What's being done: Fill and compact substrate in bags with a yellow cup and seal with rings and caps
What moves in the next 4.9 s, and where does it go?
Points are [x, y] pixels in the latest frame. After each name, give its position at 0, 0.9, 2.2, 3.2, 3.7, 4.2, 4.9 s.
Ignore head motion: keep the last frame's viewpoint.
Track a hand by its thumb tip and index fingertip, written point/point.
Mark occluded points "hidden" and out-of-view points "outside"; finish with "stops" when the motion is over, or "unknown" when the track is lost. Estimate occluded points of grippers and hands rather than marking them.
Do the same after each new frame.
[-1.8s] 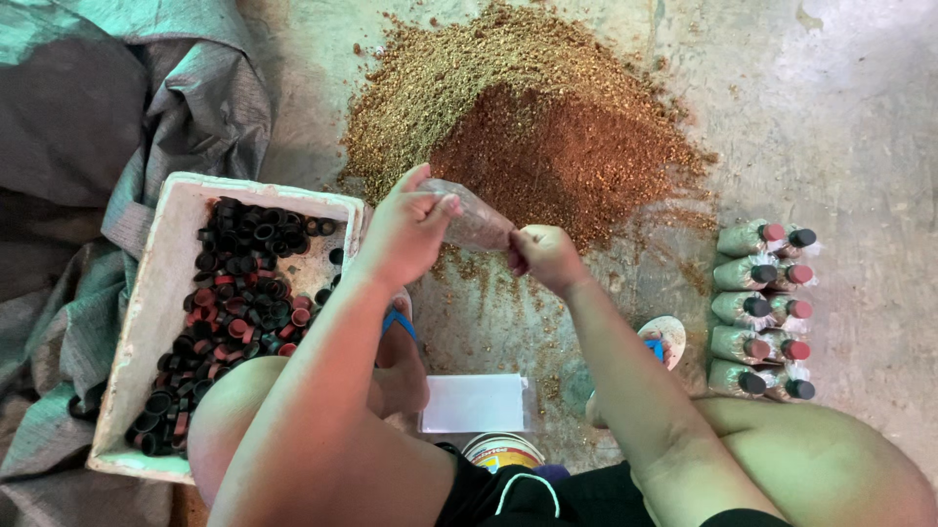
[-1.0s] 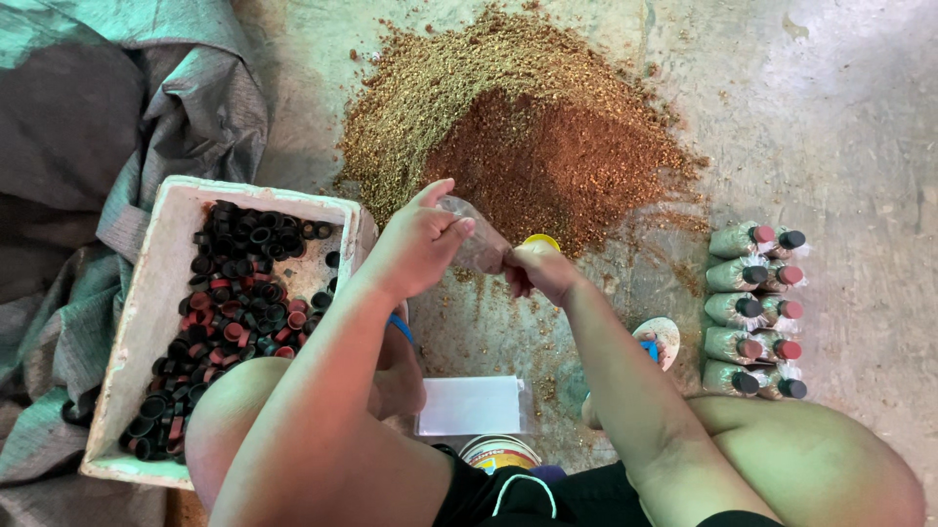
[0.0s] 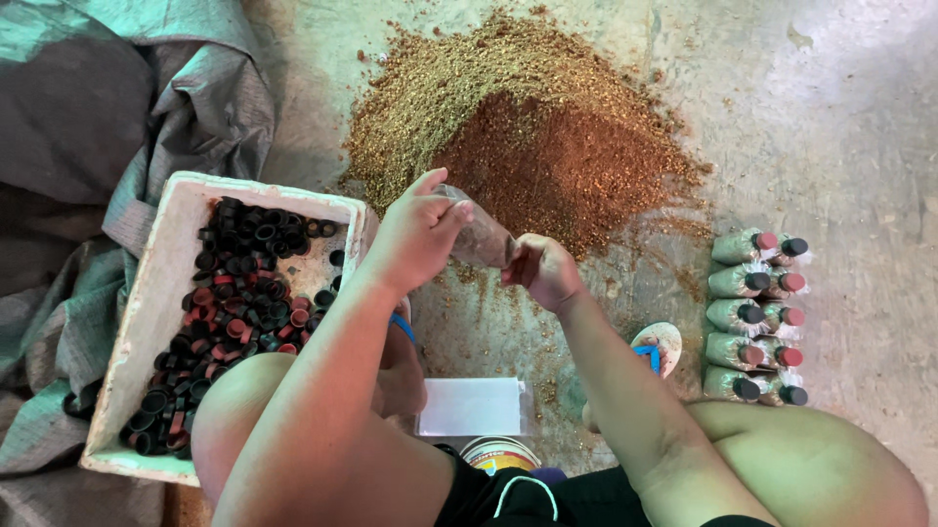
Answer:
clear plastic bag of substrate: [478, 233] [476, 232] [476, 233] [465, 227] [459, 224] [451, 217] [444, 210]
left hand: [465, 206]/[472, 217] [473, 207]/[479, 226] [471, 211]/[479, 224] [437, 193]/[450, 208] [435, 188]/[446, 204] [422, 179]/[435, 198] [418, 174]/[429, 201]
right hand: [518, 246]/[514, 257] [499, 255]/[491, 229] [494, 251]/[504, 268] [498, 257]/[503, 270] [497, 264]/[497, 272] [506, 246]/[496, 258] [513, 234]/[506, 224]

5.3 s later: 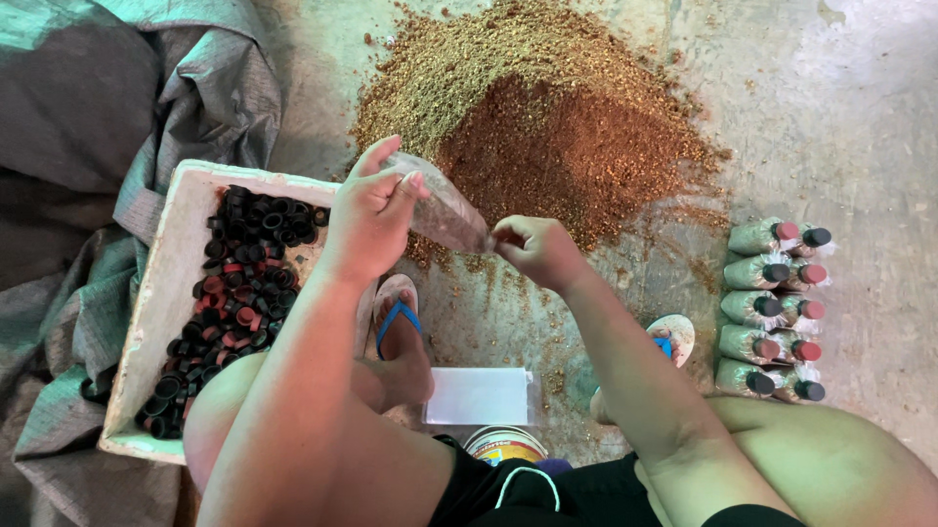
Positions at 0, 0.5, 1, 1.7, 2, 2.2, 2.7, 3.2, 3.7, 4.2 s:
clear plastic bag of substrate: [444, 208] [447, 209] [451, 191] [466, 207] [467, 203] [467, 205] [471, 213] [476, 217] stops
left hand: [414, 168]/[427, 189] [417, 172]/[430, 192] [413, 156]/[429, 178] [439, 176]/[447, 197] [437, 173]/[446, 196] [441, 173]/[446, 194] [451, 184]/[460, 205] [464, 189]/[458, 196] [455, 177]/[463, 197] [458, 180]/[468, 194]
right hand: [499, 249]/[492, 237] [502, 258]/[497, 254] [541, 204]/[526, 203] [511, 220]/[503, 234] [515, 211]/[513, 237] [525, 202]/[508, 229] [499, 231]/[498, 245] [501, 245]/[505, 257] [511, 230]/[504, 217] [506, 238]/[496, 207]

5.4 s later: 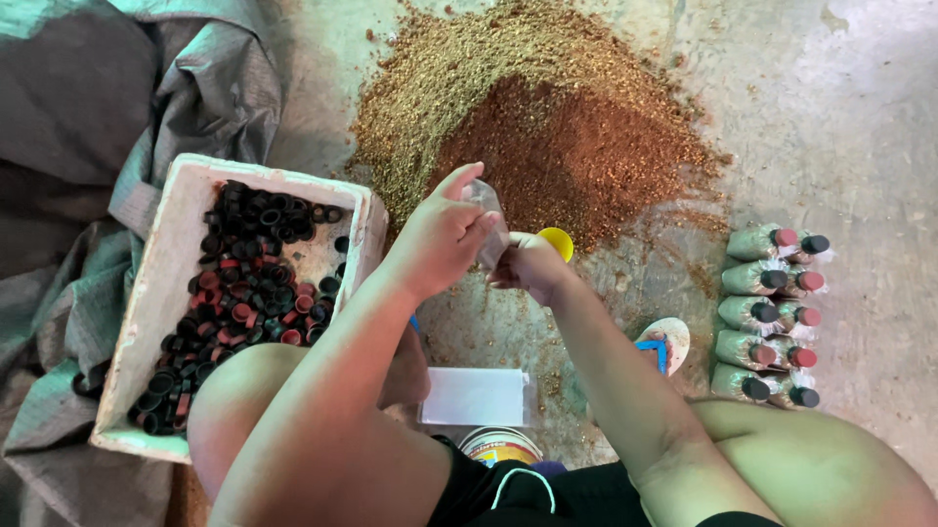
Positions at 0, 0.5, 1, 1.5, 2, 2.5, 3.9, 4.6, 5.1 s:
clear plastic bag of substrate: [491, 230] [498, 229] [506, 260] [513, 253] [498, 272] [500, 239] [488, 258] [482, 271] [485, 247]
left hand: [495, 212]/[483, 230] [501, 215]/[489, 238] [516, 261]/[505, 275] [515, 288]/[510, 291] [479, 219]/[469, 245] [474, 223]/[467, 237] [428, 241]/[429, 242] [415, 207]/[414, 208] [471, 232]/[466, 233]
right hand: [494, 255]/[487, 252] [504, 248]/[495, 247] [532, 219]/[492, 254] [504, 213]/[475, 235] [499, 238]/[485, 261] [528, 223]/[502, 210] [480, 248]/[493, 262] [478, 263]/[485, 266] [480, 257]/[492, 221]

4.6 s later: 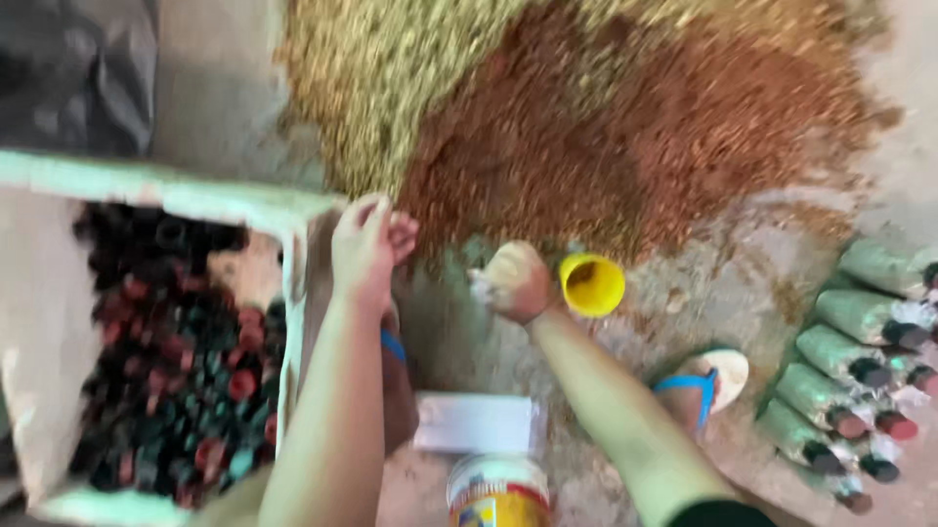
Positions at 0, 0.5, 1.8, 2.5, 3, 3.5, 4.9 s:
clear plastic bag of substrate: [485, 285] [489, 266] [502, 277] [504, 266] [524, 257] [531, 272] [517, 265]
yellow plastic cup: [591, 284] [591, 284] [592, 265] [562, 203] [576, 250] [550, 293] [561, 277]
left hand: [386, 201]/[386, 197] [471, 234]/[464, 225] [471, 271]/[472, 272] [490, 279]/[492, 273] [510, 265]/[519, 237] [525, 271]/[542, 250] [507, 274]/[516, 240]
right hand: [480, 277]/[489, 276] [481, 304]/[500, 241] [551, 279]/[625, 250] [534, 220]/[583, 200] [564, 280]/[597, 215] [570, 322]/[556, 253] [556, 319]/[575, 237]

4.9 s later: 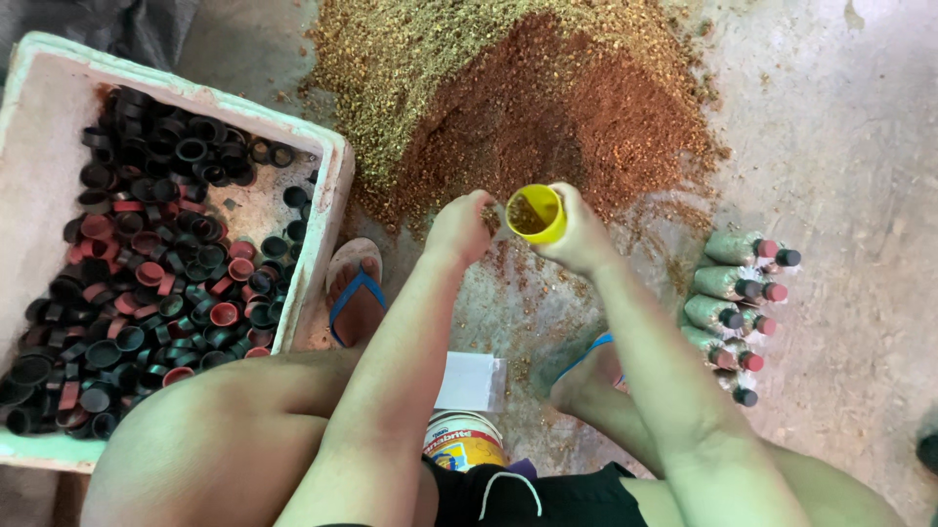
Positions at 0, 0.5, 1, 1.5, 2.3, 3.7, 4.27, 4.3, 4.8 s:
clear plastic bag of substrate: [494, 221] [481, 231] [489, 223] [482, 221] [477, 218] [468, 237] [460, 227] [460, 227] [452, 219]
left hand: [487, 227]/[494, 202] [462, 220]/[451, 229] [478, 210]/[470, 219] [468, 207]/[463, 215] [460, 200]/[462, 205] [459, 222]/[457, 234] [455, 230]/[446, 211] [458, 228]/[445, 210] [404, 203]/[387, 195]
right hand: [530, 250]/[545, 189] [521, 247]/[562, 215] [541, 250]/[550, 193] [526, 242]/[517, 197] [526, 233]/[546, 218] [445, 255]/[454, 203] [472, 206]/[457, 222] [475, 204]/[458, 222] [447, 207]/[461, 221]

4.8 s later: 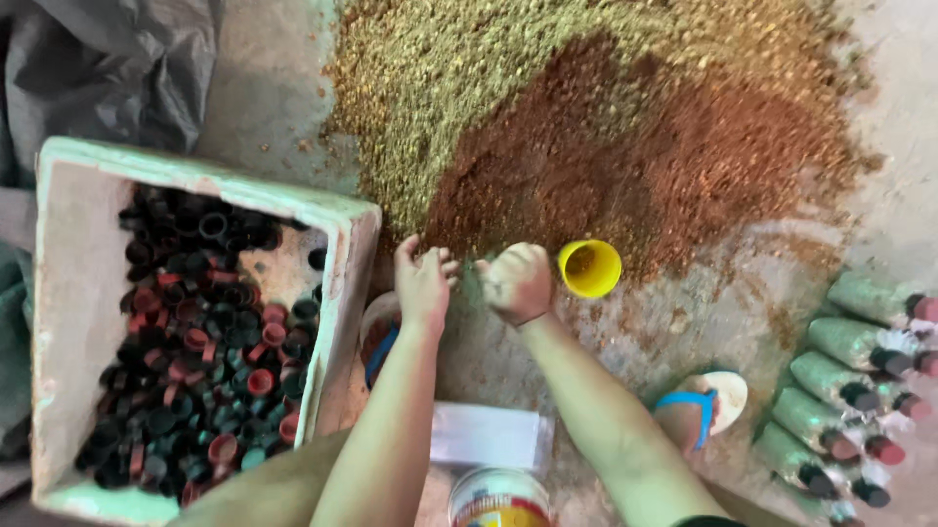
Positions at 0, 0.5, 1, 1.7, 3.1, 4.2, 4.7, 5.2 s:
clear plastic bag of substrate: [485, 275] [494, 277] [533, 284] [518, 309] [486, 282] [494, 276] [481, 273] [537, 297]
left hand: [435, 250]/[419, 236] [494, 305]/[495, 255] [556, 326]/[539, 267] [453, 291]/[442, 264] [504, 314]/[499, 257] [439, 277]/[434, 259] [507, 295]/[488, 241] [548, 304]/[554, 299]
right hand: [478, 262]/[496, 277] [485, 278]/[497, 274] [505, 294]/[531, 240] [514, 289]/[528, 321] [477, 267]/[492, 279] [483, 262]/[499, 280] [475, 250]/[486, 263] [551, 330]/[542, 256]

